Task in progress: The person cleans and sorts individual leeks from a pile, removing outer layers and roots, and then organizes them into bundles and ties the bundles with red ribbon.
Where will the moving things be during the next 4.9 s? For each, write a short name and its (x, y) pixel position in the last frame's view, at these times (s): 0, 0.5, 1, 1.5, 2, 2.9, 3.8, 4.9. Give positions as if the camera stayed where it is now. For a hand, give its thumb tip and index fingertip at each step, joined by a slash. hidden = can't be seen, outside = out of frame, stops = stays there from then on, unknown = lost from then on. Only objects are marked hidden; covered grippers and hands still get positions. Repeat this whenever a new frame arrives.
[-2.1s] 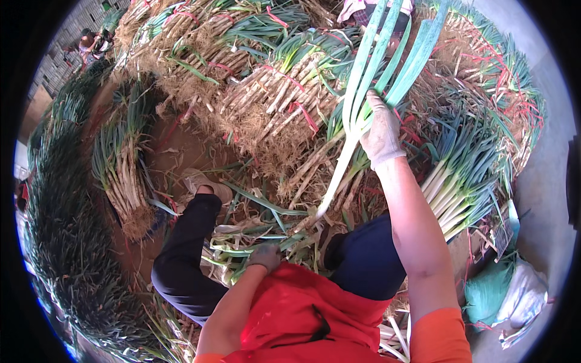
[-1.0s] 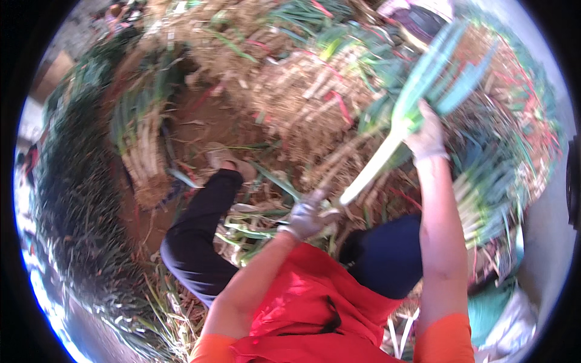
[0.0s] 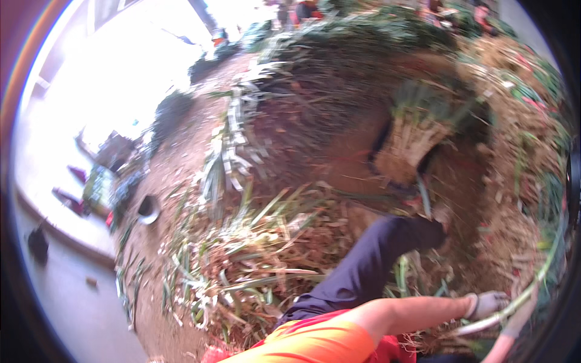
leek with long white stalk: (527, 292) (506, 305) (516, 322) (510, 325) (507, 329) (517, 323) (525, 319) outside
left hand: (501, 320)/(508, 312) (475, 313)/(474, 317) (412, 317)/(415, 314) (469, 323)/(471, 322) (455, 339)/(455, 342) (457, 331)/(463, 332) (396, 314)/(393, 311) (405, 303)/(409, 301)
right hand: (537, 281)/(532, 270) (526, 282)/(520, 274) (540, 300)/(537, 293) (537, 304)/(534, 299) (528, 306)/(526, 305) (522, 308)/(521, 308) (538, 313)/(537, 315) outside

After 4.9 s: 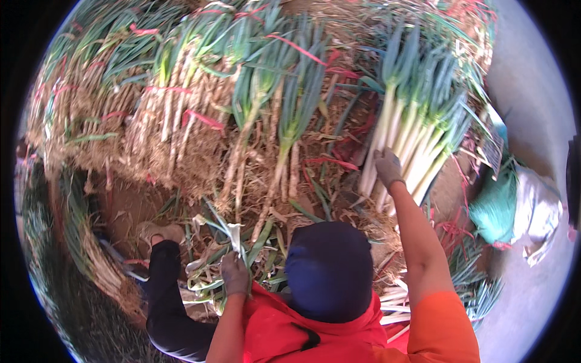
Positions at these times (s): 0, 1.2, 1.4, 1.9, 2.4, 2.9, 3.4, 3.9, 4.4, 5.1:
leek with long white stalk: (385, 118) (391, 102) stops
leek with curved stalk: (281, 159) (272, 153) (259, 149) (215, 148) (255, 113) (290, 104) (256, 136) (295, 109) (245, 109) (446, 135)
left hand: (240, 259)/(238, 253) (239, 306)/(231, 290) (245, 299)/(235, 284) (174, 175)/(178, 161) (232, 223)/(230, 223) (236, 262)/(223, 249) (230, 265)/(252, 228) (250, 342)/(259, 335) (246, 239)/(235, 230) (246, 261)/(246, 257)
right hand: (378, 150)/(383, 155) (282, 112)/(270, 112) (255, 97)/(240, 96) (188, 109)/(175, 106) (242, 72)/(234, 76) (280, 63)/(279, 65) (233, 80)/(237, 82) (279, 66)/(282, 68) (224, 93)/(233, 91) (480, 82)/(467, 73)

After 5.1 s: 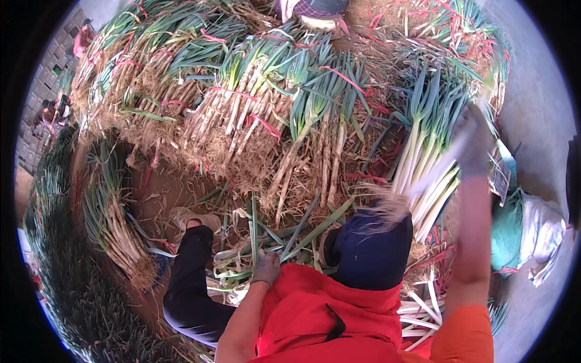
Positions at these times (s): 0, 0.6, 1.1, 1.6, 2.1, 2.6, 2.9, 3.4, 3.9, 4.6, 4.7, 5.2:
leek with curved stalk: (454, 152) (448, 306) hidden hidden hidden hidden hidden hidden hidden hidden hidden hidden
thick leek with green leaves: (299, 142) (299, 142) (321, 143) (314, 160) (299, 142) (333, 124) (314, 124) (307, 129) (280, 132) (317, 141) (311, 140) (342, 126)
left hand: (277, 257)/(276, 255) (274, 203)/(265, 191) (292, 228)/(286, 226) (274, 288)/(268, 276) (282, 145)/(284, 141) (270, 273)/(267, 262) (293, 213)/(291, 202) (284, 203)/(283, 205) (277, 212)/(269, 201) (288, 148)/(290, 142) (295, 131)/(297, 128) (269, 241)/(266, 239)
right hand: (473, 108)/(465, 104) (452, 295)/(455, 296) (367, 181)/(364, 183) (324, 119)/(312, 120) (296, 102)/(282, 104) (342, 84)/(333, 85) (321, 82)/(312, 82) (309, 116)/(317, 115) (291, 164)/(289, 153) (315, 95)/(303, 95) (312, 97)/(296, 98) (355, 80)/(345, 81)

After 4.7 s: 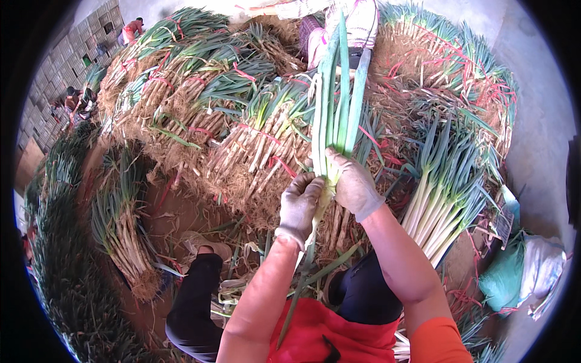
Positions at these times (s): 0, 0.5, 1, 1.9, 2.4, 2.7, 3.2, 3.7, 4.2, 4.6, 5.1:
thick leek with green leaves: (329, 188) (359, 177) (349, 183) (351, 183) (351, 182) (335, 179) (364, 195) (363, 184) (349, 177) (370, 160) (450, 184)
left hand: (318, 181)/(319, 178) (278, 276)/(276, 274) (290, 233)/(290, 229) (276, 298)/(270, 296) (308, 276)/(307, 265) (324, 235)/(331, 229) (299, 319)/(308, 323) outside/(281, 360) (302, 261)/(295, 252) (306, 290)/(304, 288) (282, 304)/(279, 303)
right hand: (335, 150)/(321, 150) (374, 137)/(365, 137) (365, 136)/(349, 141) (370, 136)/(352, 145) (363, 135)/(354, 139) (334, 144)/(332, 147) (366, 150)/(365, 153) (365, 150)/(365, 151) (342, 150)/(348, 149) (372, 134)/(370, 134) (444, 185)/(445, 185)

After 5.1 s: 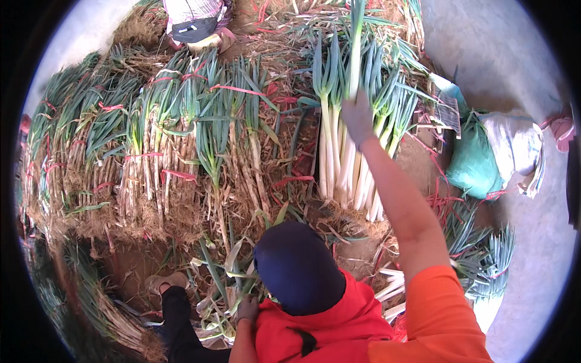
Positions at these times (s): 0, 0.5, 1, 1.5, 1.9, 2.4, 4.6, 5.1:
thick leek with green leaves: (351, 100) (338, 114) (347, 116) stops
slender peeled leek: hidden (351, 126) (348, 126) (402, 126) (461, 249) hidden hidden hidden
left hand: (255, 298)/(254, 297) (249, 289)/(249, 288) (257, 287)/(257, 285) (257, 286)/(258, 284) (245, 280)/(238, 273) (240, 263)/(232, 256) (142, 310)/(136, 304) (244, 192)/(233, 185)
right hand: (346, 104)/(350, 103) (336, 170)/(346, 168) (337, 162)/(346, 162) (398, 161)/(398, 165) (445, 253)/(444, 254) (380, 210)/(377, 208) (271, 193)/(277, 191) (270, 208)/(275, 197)

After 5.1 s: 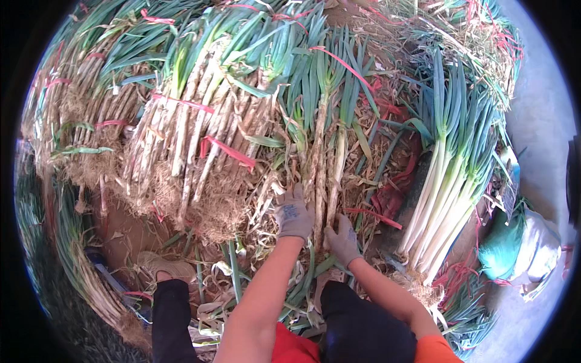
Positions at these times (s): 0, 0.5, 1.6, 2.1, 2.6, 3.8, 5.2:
large leek with long leaves: (321, 118) (299, 132) (196, 246) (285, 210) (301, 190) (337, 170) (365, 144)
left hand: (309, 203)/(296, 187) (258, 251)/(254, 242) (274, 360)/(248, 338) (300, 358)/(289, 346) (254, 325)/(250, 308) (276, 317)/(264, 297) (255, 307)/(250, 302)
right hand: (329, 228)/(338, 216) (330, 229)/(337, 220) outside (353, 178)/(306, 165) (339, 185)/(288, 171) (387, 118)/(362, 110) (422, 118)/(432, 116)

